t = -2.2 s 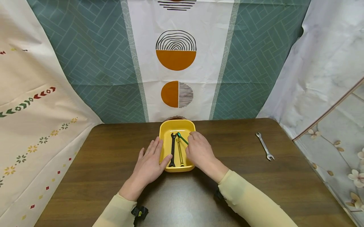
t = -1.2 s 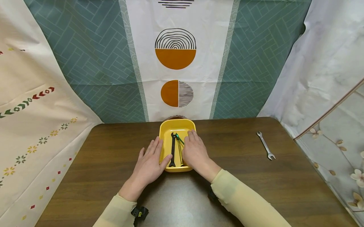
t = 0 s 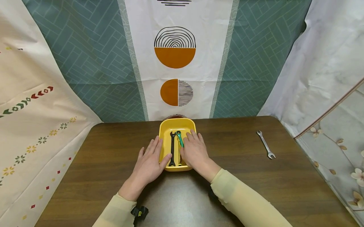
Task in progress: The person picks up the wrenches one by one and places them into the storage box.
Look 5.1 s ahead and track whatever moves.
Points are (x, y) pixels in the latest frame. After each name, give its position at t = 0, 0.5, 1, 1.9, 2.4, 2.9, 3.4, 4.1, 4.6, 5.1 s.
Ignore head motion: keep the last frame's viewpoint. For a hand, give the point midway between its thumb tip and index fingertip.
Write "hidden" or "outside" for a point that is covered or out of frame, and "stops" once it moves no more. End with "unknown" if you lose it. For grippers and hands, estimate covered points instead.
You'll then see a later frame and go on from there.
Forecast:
right hand: (181, 144) (178, 141) (177, 139) (185, 136) (191, 136) unknown

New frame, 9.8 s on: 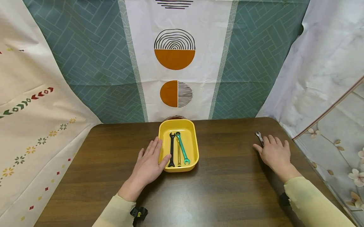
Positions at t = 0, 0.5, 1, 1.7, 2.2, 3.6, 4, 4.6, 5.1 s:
silver wrench: (264, 146) (264, 146) (264, 145) (263, 145) (261, 145) (260, 146) (260, 147) stops
right hand: (258, 141) (261, 145) (262, 147) (264, 148) (266, 149) (263, 152) (263, 153) (262, 153) (259, 150)

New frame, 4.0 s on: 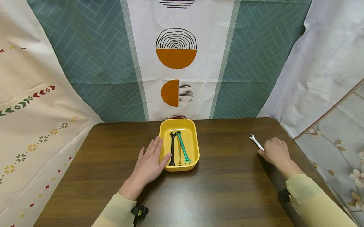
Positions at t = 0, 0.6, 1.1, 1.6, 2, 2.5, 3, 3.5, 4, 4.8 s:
silver wrench: (260, 147) (259, 147) (258, 146) (254, 145) (249, 146) (244, 143) (239, 141) (235, 140) (231, 139) (223, 137)
right hand: (264, 153) (263, 153) (260, 150) (255, 149) (250, 150) (246, 148) (240, 146) (236, 145) (232, 143) (225, 143)

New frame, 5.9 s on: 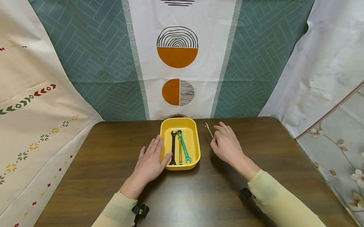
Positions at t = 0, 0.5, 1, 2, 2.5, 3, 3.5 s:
silver wrench: (213, 137) (206, 138) (201, 137) (187, 140) (182, 142) stops
right hand: (215, 142) (208, 142) (202, 142) (189, 144) (184, 147) (182, 147) (180, 146)

